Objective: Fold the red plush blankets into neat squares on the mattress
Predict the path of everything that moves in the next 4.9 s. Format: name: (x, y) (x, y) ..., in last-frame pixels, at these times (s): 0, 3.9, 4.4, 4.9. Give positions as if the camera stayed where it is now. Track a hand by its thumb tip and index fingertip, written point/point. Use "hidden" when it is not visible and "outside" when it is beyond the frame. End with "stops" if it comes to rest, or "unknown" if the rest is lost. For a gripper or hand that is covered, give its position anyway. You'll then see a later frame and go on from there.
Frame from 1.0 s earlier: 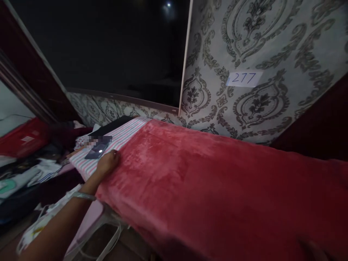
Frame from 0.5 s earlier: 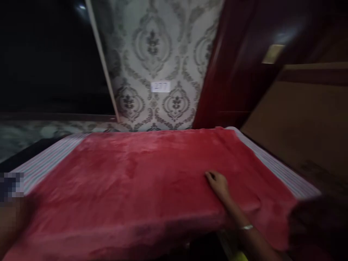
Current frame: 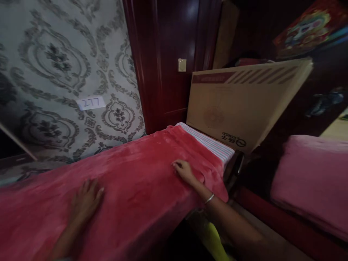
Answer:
red plush blanket: (117, 192) hidden (113, 185) (118, 188)
left hand: (99, 190)/(96, 183) (108, 189)/(106, 187) (112, 191)/(111, 183) (141, 169)/(139, 161)

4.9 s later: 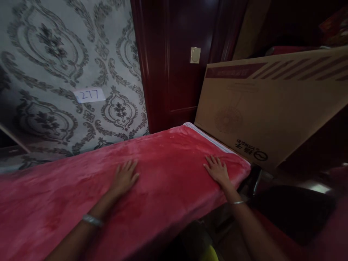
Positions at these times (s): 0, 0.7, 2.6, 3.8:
red plush blanket: (109, 192) (128, 178) (133, 181) (135, 175)
left hand: (136, 173)/(136, 162) (162, 159)/(161, 153) stops
right hand: (205, 164)/(206, 157) (199, 138)/(200, 134) (188, 130)/(190, 125) (184, 142)/(184, 137)

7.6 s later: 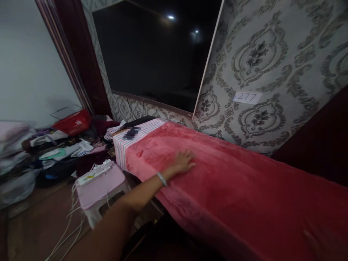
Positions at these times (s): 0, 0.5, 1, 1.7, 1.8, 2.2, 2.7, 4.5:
red plush blanket: (231, 181) (231, 186) (231, 190) (239, 192) (239, 192) (236, 191) (232, 190) (218, 177)
left hand: (193, 164)/(193, 155) (165, 154)/(165, 147) unknown

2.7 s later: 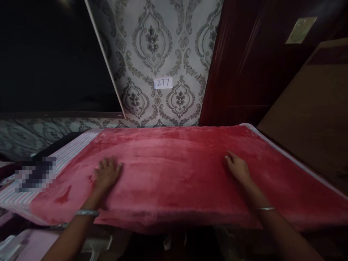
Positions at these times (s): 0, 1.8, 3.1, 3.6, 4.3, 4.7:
red plush blanket: (179, 174) (171, 166) (173, 164) (170, 162) (178, 167) (171, 164)
right hand: (225, 156)/(225, 151) (190, 148)/(191, 143) unknown

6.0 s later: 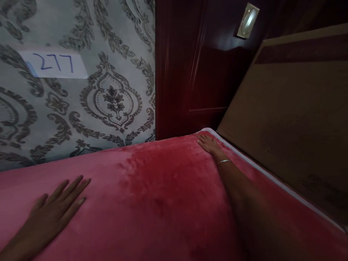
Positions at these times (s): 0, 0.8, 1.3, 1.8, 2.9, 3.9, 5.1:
red plush blanket: (111, 214) (103, 241) (103, 235) (102, 238) (96, 255) outside outside
right hand: (197, 141)/(197, 136) (141, 203)/(139, 182) (217, 159)/(215, 151) (235, 156)/(234, 152) (254, 185)/(251, 172) (242, 238)/(234, 211) outside

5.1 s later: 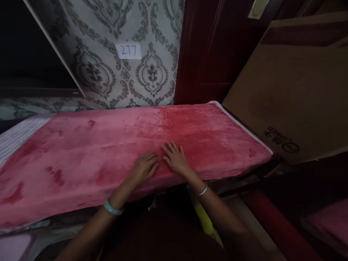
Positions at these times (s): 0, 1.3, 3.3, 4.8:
red plush blanket: (144, 149) (156, 152) (146, 149) (148, 150)
left hand: (156, 163)/(160, 158) (157, 194)/(160, 177) (41, 170)/(37, 163) (73, 134)/(71, 129)
right hand: (163, 156)/(162, 146) (176, 158)/(176, 149) (180, 166)/(175, 156) unknown

